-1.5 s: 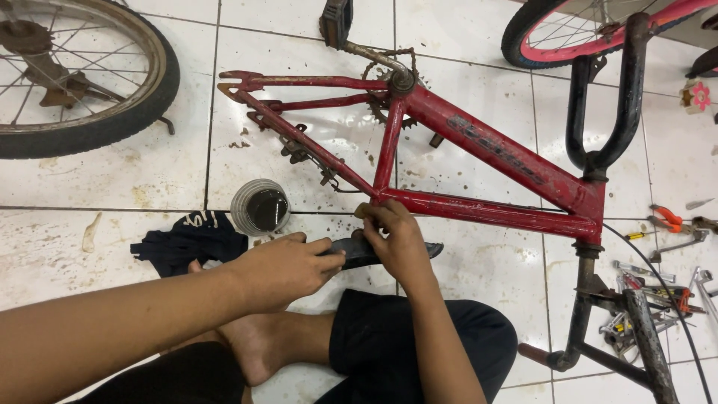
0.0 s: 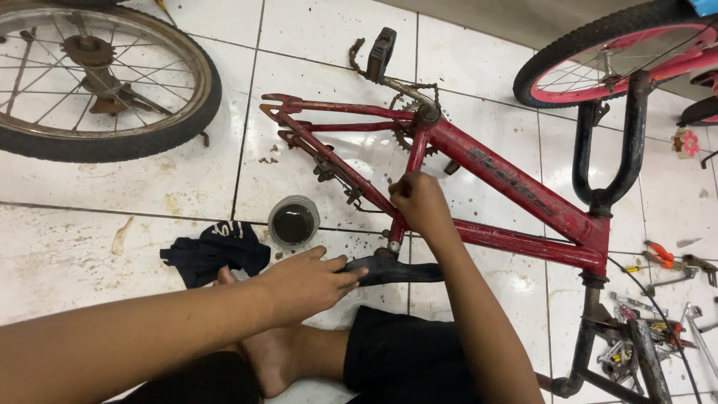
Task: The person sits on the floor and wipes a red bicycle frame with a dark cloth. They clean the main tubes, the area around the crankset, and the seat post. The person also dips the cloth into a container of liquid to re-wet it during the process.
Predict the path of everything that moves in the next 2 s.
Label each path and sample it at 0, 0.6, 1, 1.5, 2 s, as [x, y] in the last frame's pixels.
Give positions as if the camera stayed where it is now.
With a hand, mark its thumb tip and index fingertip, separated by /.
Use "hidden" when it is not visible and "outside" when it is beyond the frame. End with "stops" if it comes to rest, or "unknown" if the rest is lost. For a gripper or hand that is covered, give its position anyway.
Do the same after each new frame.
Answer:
small dark brownish cleaning cloth: [397, 189] [414, 151] [435, 141] [458, 130] [496, 163]
left hand: [304, 295]/[352, 284] [305, 293]/[351, 285] [306, 294]/[350, 283] [316, 291]/[348, 284] [314, 298]/[332, 298]
right hand: [396, 194]/[398, 188] [412, 155]/[415, 153] [429, 148]/[432, 145] [455, 135]/[456, 136] [495, 162]/[490, 168]

